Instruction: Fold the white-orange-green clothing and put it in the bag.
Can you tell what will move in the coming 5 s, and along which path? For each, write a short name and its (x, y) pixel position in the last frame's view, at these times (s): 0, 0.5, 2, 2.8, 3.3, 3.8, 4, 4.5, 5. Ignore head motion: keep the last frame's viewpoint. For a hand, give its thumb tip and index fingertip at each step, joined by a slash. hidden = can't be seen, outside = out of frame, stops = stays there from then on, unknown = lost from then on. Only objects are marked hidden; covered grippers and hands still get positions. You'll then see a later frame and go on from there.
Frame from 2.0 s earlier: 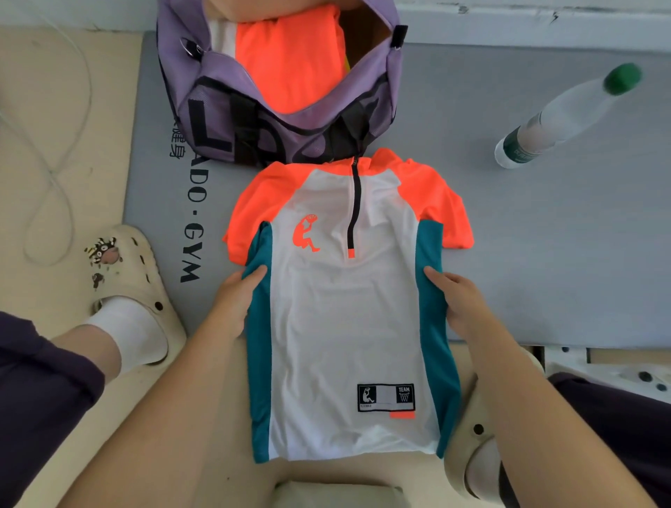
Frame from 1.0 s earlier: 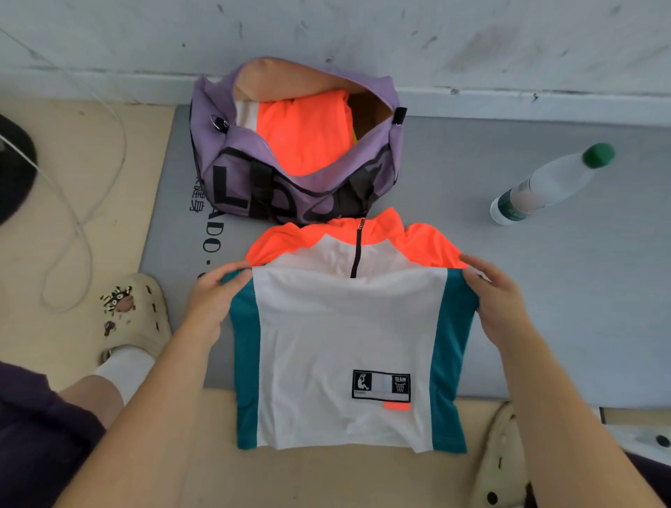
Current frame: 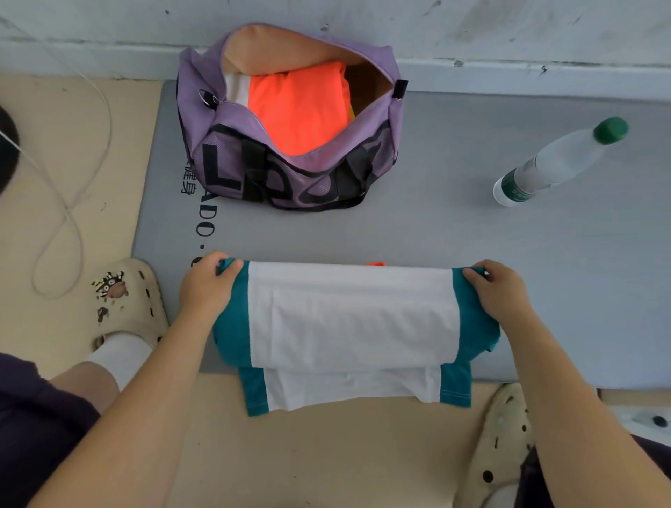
white, orange and teal zip shirt: (354, 330) (354, 332) (420, 21) (363, 326) (361, 321) (359, 317) stops
left hand: (236, 259)/(232, 271) (299, 265)/(297, 254) outside/(132, 61) (311, 347)/(279, 362) (314, 301)/(312, 267) (311, 264)/(295, 234) (302, 248)/(275, 225) (305, 250)/(298, 247) (311, 235)/(293, 255)
right hand: (468, 269)/(468, 277) (401, 280)/(407, 263) outside (407, 363)/(426, 370) (391, 309)/(399, 282) (394, 286)/(411, 256) (392, 282)/(411, 253) (380, 249)/(393, 239) (375, 261)/(385, 262)

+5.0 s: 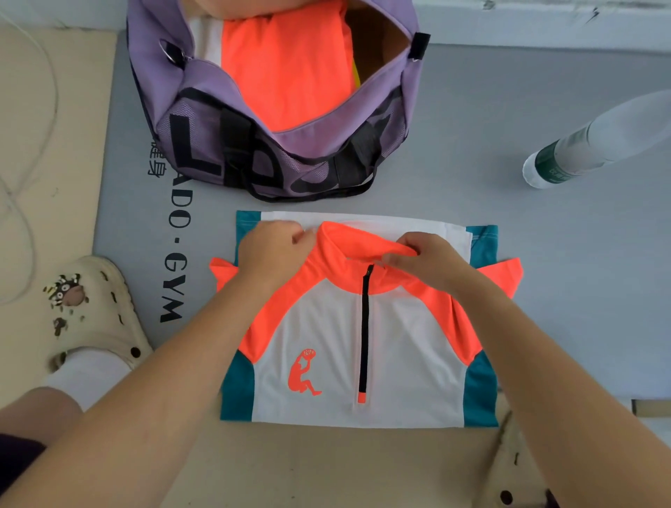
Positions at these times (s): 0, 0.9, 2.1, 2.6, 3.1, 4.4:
white, orange and teal zip shirt: (363, 319) (364, 320) (369, 333) (356, 319) (356, 316) (361, 312)
left hand: (306, 227)/(285, 251) (299, 246)/(287, 256) (439, 308)/(458, 332) (398, 321)/(401, 312) (381, 337)/(385, 313) (261, 291)/(258, 270)
right hand: (383, 257)/(394, 258) (405, 258)/(429, 264) (466, 325)/(461, 352) (457, 371)/(475, 373) (453, 301)/(456, 268) (316, 330)/(328, 282)

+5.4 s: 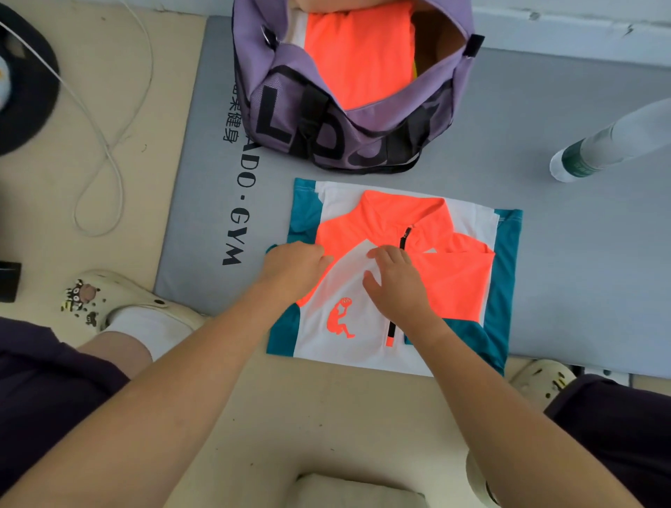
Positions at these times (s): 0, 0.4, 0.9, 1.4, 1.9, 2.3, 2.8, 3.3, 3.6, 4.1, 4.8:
left hand: (323, 251)/(308, 267) (338, 253)/(342, 238) (333, 234)/(330, 233) (325, 282)/(317, 286) (312, 277)/(309, 279) (325, 305)/(308, 308) (313, 310)/(305, 308) (327, 257)/(312, 256) (307, 243)/(302, 250) (334, 242)/(326, 241) (397, 311)/(386, 291)
right hand: (369, 272)/(370, 256) (367, 276)/(370, 282) (390, 281)/(392, 284) (399, 276)/(417, 284) (390, 263)/(388, 263) (378, 270)/(393, 282) (386, 329)/(396, 342) (389, 266)/(394, 248) (391, 258)/(398, 259) (370, 311)/(388, 331) (473, 334)/(499, 351)

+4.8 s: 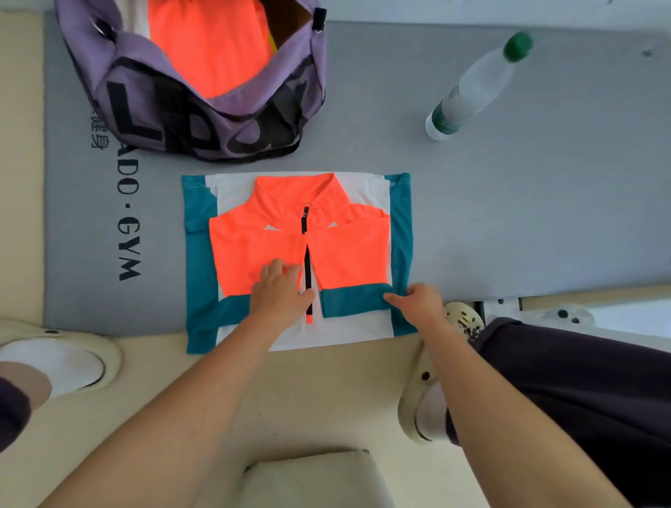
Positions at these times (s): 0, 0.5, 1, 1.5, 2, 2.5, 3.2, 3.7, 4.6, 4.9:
white, orange and teal zip shirt: (300, 260) (301, 261) (291, 257) (253, 263) (239, 264) (268, 265) (311, 248) (302, 237) (304, 247) (303, 245)
left hand: (309, 288)/(298, 271) (400, 277)/(386, 273) (374, 272)/(371, 273) (248, 269)/(241, 272) (202, 281)/(200, 290) (245, 298)/(224, 317) (284, 203)/(277, 193) (268, 263)/(251, 275) (287, 249)/(278, 216) (276, 232)/(263, 200)
right hand: (384, 294)/(407, 303) (382, 302)/(375, 288) (370, 227)/(380, 229) (234, 220)/(246, 216) (284, 259)/(295, 262) (303, 244)/(305, 244) (360, 211)/(367, 201) (321, 259)/(331, 267) (370, 266)/(386, 274) (373, 282)/(394, 290)

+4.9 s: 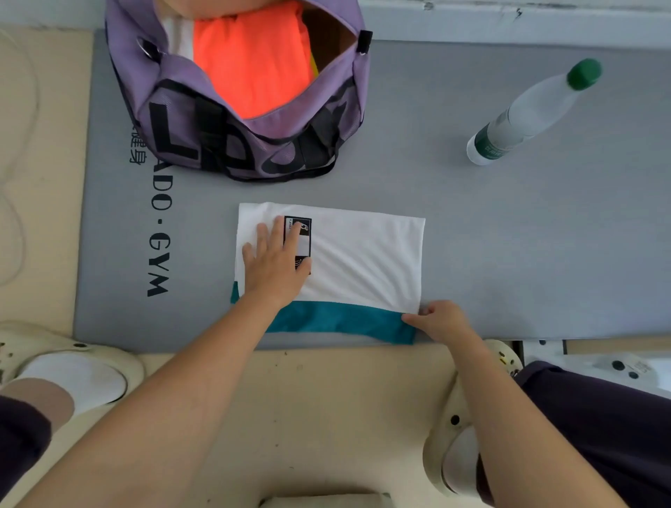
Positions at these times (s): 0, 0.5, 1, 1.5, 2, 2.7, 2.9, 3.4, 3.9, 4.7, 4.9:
white, orange and teal zip shirt: (331, 270) (331, 271) (330, 294) (337, 288) (341, 286) (343, 283) (344, 286) (344, 285) (333, 278) (333, 273) (333, 268)
left hand: (305, 255)/(293, 221) (261, 273)/(257, 286) (271, 213)/(262, 210) (280, 274)/(276, 283) (284, 208)/(278, 210) (296, 296)/(284, 310) (309, 285)/(297, 293) (326, 277)/(313, 284) (304, 265)/(295, 259) (294, 272)/(295, 258) (293, 263)/(291, 254)
right hand: (403, 312)/(426, 323) (334, 219)/(348, 201) (381, 288)/(400, 298) (377, 228)/(391, 237) (369, 205)/(375, 194) (379, 287)/(399, 292) (381, 286)/(399, 287) (387, 278)/(396, 288) (387, 272)/(389, 269) (388, 272)/(383, 251) (389, 265)/(386, 248)

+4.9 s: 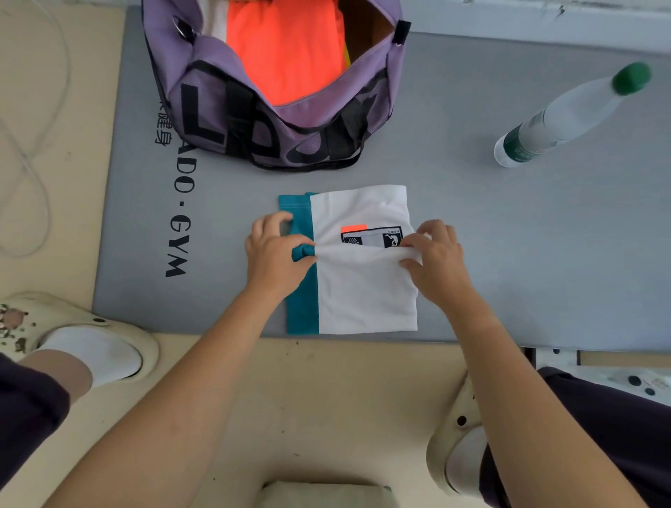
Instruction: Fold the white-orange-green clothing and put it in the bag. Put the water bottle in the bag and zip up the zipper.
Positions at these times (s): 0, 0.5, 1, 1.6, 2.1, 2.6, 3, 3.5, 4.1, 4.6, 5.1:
white, orange and teal zip shirt: (351, 262) (359, 272) (348, 270) (294, 54) (280, 39) (367, 213) stops
purple duffel bag: (273, 82) (273, 82) (273, 82) (273, 82) (273, 82) (247, 2) (259, 26) (329, 148) (363, 246) (350, 238) (350, 238)
clear water bottle with green cap: (564, 117) (564, 117) (564, 117) (564, 117) (564, 117) (564, 117) (564, 117) (564, 117) (564, 117) (564, 117) (579, 120)
left hand: (312, 254)/(309, 245) (309, 225)/(305, 220) (320, 258)/(308, 261) (240, 11)/(230, 2) (230, 16)/(223, 11) (214, 16)/(180, 53) (209, 5)/outside (249, 68)/(185, 41) (319, 225)/(299, 201) (510, 129)/(506, 141) (525, 123)/(531, 127)
right hand: (407, 263)/(406, 245) (401, 219)/(401, 227) (381, 256)/(389, 275) (350, 27)/(346, 30) (317, 32)/(323, 30) (324, 33)/(370, 64) (340, 6)/outside (438, 75)/(483, 10) (391, 227)/(400, 198) (591, 113)/(638, 109) (587, 98)/(615, 100)

